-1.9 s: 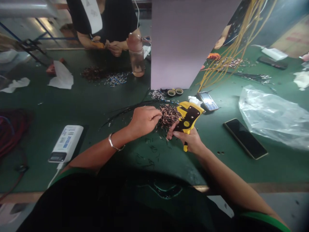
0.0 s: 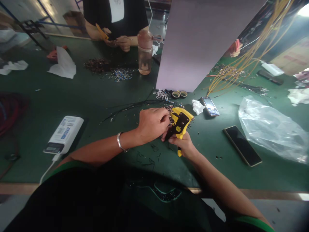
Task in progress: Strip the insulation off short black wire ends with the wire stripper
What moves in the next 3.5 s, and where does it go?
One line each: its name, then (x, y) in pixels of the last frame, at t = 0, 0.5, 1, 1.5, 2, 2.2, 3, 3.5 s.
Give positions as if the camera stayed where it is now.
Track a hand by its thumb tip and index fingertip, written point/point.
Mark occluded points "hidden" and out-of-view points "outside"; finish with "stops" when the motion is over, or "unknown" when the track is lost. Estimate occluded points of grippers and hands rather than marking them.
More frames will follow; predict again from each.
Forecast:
short black wire: hidden hidden hidden (172, 127) (171, 127) (171, 127) (174, 127) (169, 112)
left hand: (164, 116)/(165, 122) (166, 122)/(167, 127) (171, 127)/(170, 133) (173, 128)/(176, 133) (173, 129)/(174, 134) (175, 128)/(173, 135) (172, 127)/(173, 132) (165, 111)/(169, 112)
right hand: (169, 141)/(167, 133) (174, 140)/(171, 132) (172, 139)/(173, 138) (176, 134)/(177, 126) (176, 134)/(177, 127) (176, 134)/(178, 129) (176, 133)/(179, 135) (175, 142)/(173, 134)

